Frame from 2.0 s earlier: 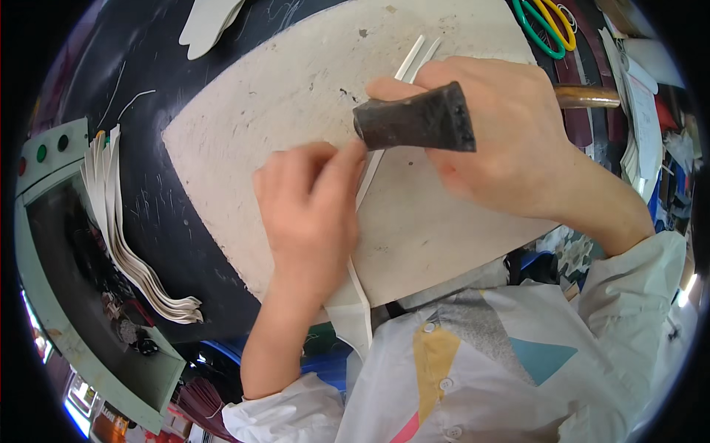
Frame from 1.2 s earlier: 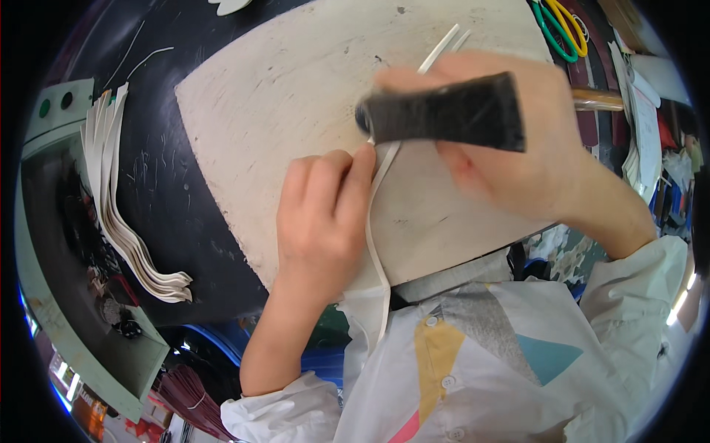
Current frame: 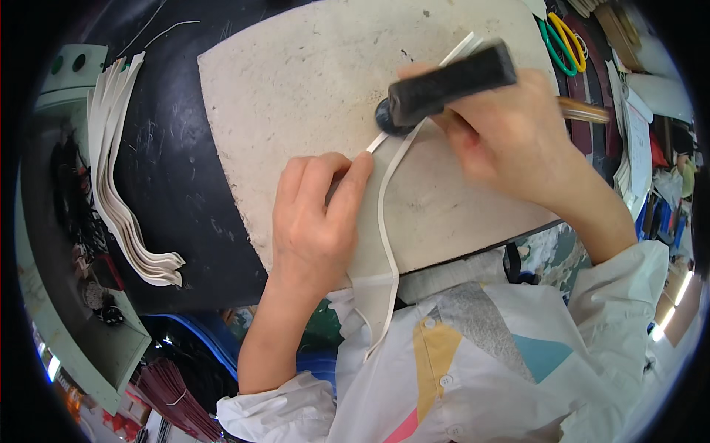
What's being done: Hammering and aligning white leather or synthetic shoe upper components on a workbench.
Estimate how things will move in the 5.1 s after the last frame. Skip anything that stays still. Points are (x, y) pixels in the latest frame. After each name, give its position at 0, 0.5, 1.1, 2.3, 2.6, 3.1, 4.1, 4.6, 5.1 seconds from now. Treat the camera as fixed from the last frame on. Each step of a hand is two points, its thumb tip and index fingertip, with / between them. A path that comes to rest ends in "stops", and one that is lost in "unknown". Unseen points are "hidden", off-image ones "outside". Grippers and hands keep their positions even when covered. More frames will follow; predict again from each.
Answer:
black-headed hammer with wooden handle: (446, 86) (432, 94) (432, 123) (443, 28) (467, 53) (456, 69) (571, 84) (538, 76) (492, 81)
white leather shoe upper piece: (372, 246) (372, 245) (366, 245) (328, 241) (128, 191) (125, 182) stops
white leather shoe upper piece: outside outside outside outside outside outside hidden (491, 161) (469, 152)
left hand: (347, 196)/(360, 160) (344, 202)/(357, 166) (318, 217)/(331, 191) (291, 306)/(283, 293) (102, 232)/(102, 223) outside unknown
right hand: (465, 107)/(413, 83) (452, 116)/(381, 92) (422, 126)/(349, 111) (430, 43)/(401, 10) (472, 61)/(456, 35) (449, 83)/(429, 40) (560, 97)/(562, 81) (529, 91)/(525, 48) (479, 104)/(449, 66)

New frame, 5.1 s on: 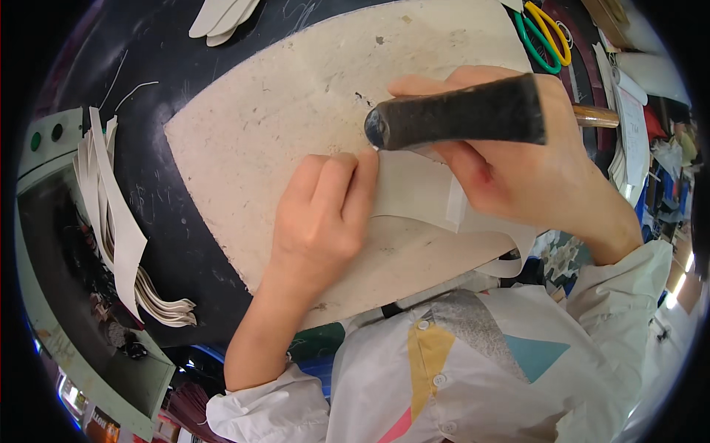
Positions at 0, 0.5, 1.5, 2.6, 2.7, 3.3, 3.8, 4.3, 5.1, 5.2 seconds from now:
black-headed hammer with wooden handle: (457, 115) (433, 109) (439, 113) (410, 185) (379, 155) (358, 202) (357, 215) (342, 201) (343, 247) (348, 235)
white leather shoe upper piece: (435, 197) (436, 197) (446, 200) (401, 214) (383, 205) (336, 227) (331, 230) (346, 225) (491, 274) (491, 275)
left hand: (352, 186)/(367, 155) (337, 202)/(353, 166) (347, 171)/(353, 157) (315, 221)/(332, 192) (314, 222)/(330, 194) (317, 219)/(308, 204) (323, 227)/(309, 214) (321, 225)/(302, 217) (331, 238)/(318, 231) (325, 235)/(312, 229)
right hand: (446, 139)/(405, 110) (447, 128)/(389, 98) (446, 140)/(423, 107) (414, 170)/(346, 132) (411, 170)/(342, 135) (401, 202)/(316, 171) (386, 197)/(297, 176) (379, 205)/(299, 186) (364, 226)/(287, 204) (364, 222)/(298, 198)

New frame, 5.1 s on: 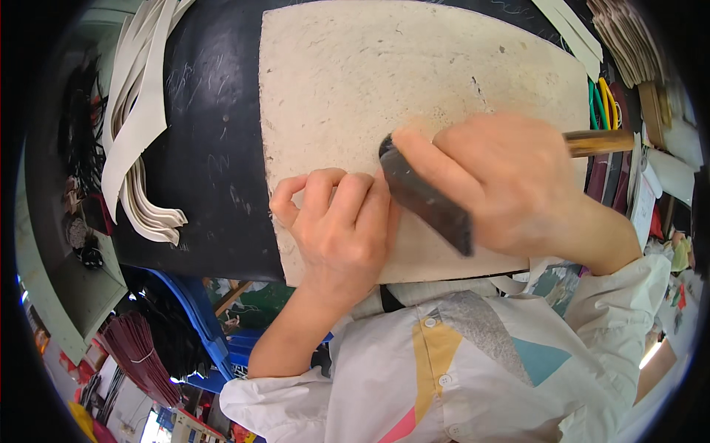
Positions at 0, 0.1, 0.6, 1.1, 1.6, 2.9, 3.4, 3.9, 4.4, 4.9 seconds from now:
black-headed hammer with wooden handle: (427, 199) (431, 191) (435, 190) (437, 197) (578, 124) (559, 153) (550, 147) (546, 165) (560, 174) (539, 159)
white leather shoe upper piece: (537, 269) (540, 268) (541, 263) (542, 268) (439, 136) (475, 239) (470, 244) (476, 249) stops
left hand: (383, 198)/(380, 184) (381, 192)/(377, 178) (388, 202)/(383, 190) (391, 196)/(385, 186) (367, 6)/(363, 7) (481, 150)/(488, 134) (477, 152)/(478, 140) (483, 157)/(488, 147) (489, 165)/(491, 151) (484, 162)/(483, 153)
right hand: (445, 189)/(400, 132) (444, 187)/(404, 135) (439, 186)/(405, 134) (456, 173)/(411, 131) (555, 128)/(555, 99) (551, 155)/(543, 106) (546, 165)/(531, 117) (549, 161)/(541, 109) (552, 162)/(544, 112) (540, 166)/(531, 118)

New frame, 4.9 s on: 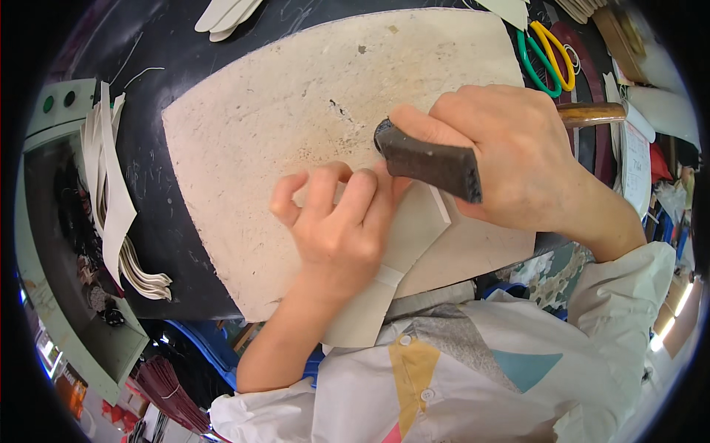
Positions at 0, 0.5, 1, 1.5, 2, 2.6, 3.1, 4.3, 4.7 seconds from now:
black-headed hammer with wooden handle: (430, 164) (423, 184) (447, 174) (522, 92) (563, 88) (474, 120) (449, 156) (408, 194) (415, 219)
white leather shoe upper piece: (389, 274) (415, 241) (399, 260) (242, 335) (431, 160) (415, 197) (394, 215) (386, 222) (377, 235)
left hand: (387, 179)/(375, 173) (398, 197)/(388, 190) (393, 212)/(382, 196) (193, 304)/(172, 276) (400, 146)/(416, 117) (380, 184)/(414, 148) (366, 194)/(391, 175) (349, 224)/(349, 206) (331, 252)/(347, 223)
right hand: (443, 168)/(400, 121) (439, 170)/(398, 127) (447, 184)/(409, 150) (488, 124)/(490, 109) (530, 102)/(533, 87) (494, 143)/(465, 106) (473, 163)/(444, 119) (420, 211)/(379, 172) (422, 216)/(382, 170)

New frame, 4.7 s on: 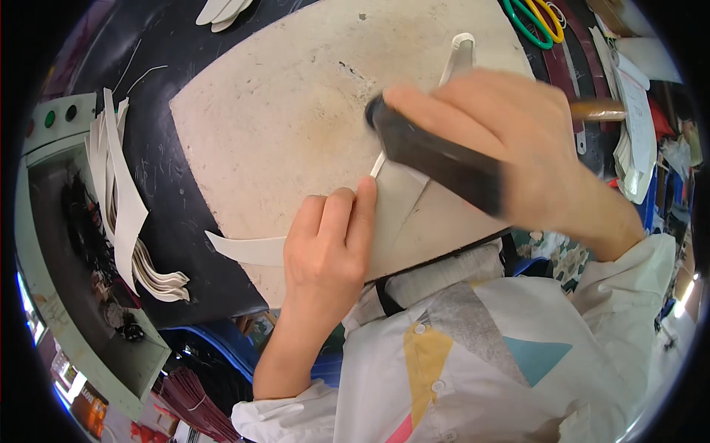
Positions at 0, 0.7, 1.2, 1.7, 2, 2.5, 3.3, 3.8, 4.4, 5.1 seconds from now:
black-headed hammer with wooden handle: (438, 158) (471, 55) (446, 100) (480, 41) (462, 70) (439, 127) (415, 84) (344, 117) (341, 111) (372, 88)
white leather shoe upper piece: (399, 194) (430, 129) (426, 148) (439, 104) (434, 109) (427, 44) (426, 33) (417, 34) stops
left hand: (353, 220)/(368, 184) (393, 156)/(401, 132) (366, 207)/(385, 172) (387, 137)/(406, 119) (372, 164)/(395, 133) (359, 182)/(373, 165) (348, 201)/(354, 186) (520, 327)/(502, 296) (185, 184)/(187, 128) unknown
right hand: (445, 157)/(399, 110) (470, 91)/(432, 52) (455, 140)/(413, 87) (476, 67)/(447, 37) (472, 81)/(432, 44) (455, 115)/(401, 77) (425, 124)/(418, 108) (362, 114)/(362, 88) (363, 115)/(365, 91) (393, 117)/(387, 103)

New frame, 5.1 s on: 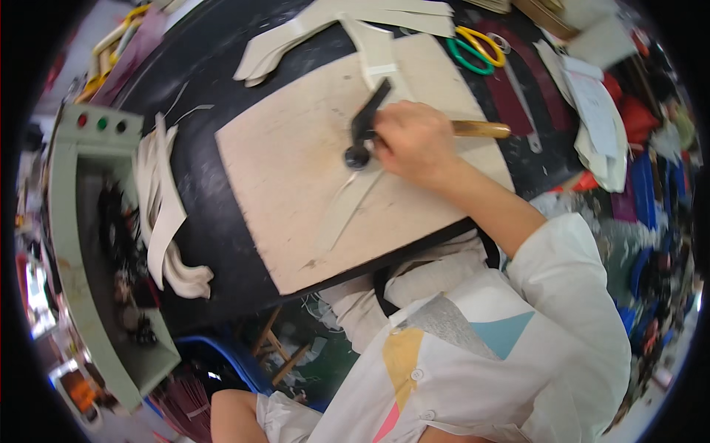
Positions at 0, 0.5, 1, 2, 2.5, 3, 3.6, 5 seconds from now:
black-headed hammer with wooden handle: (366, 120) (402, 127) (404, 107) (365, 138) (355, 150) (341, 165) (357, 209) (472, 98)
white leather shoe upper piece: (383, 72) (383, 72) (409, 83) (398, 91) (393, 89) (386, 93) (369, 106) (186, 171)
right hand: (382, 139)/(376, 129) (403, 147)/(386, 131) (415, 127)/(390, 105) (383, 159)/(340, 136) (378, 173)/(330, 152) (357, 190)/(315, 165) (345, 210)/(303, 191) (453, 112)/(440, 92)

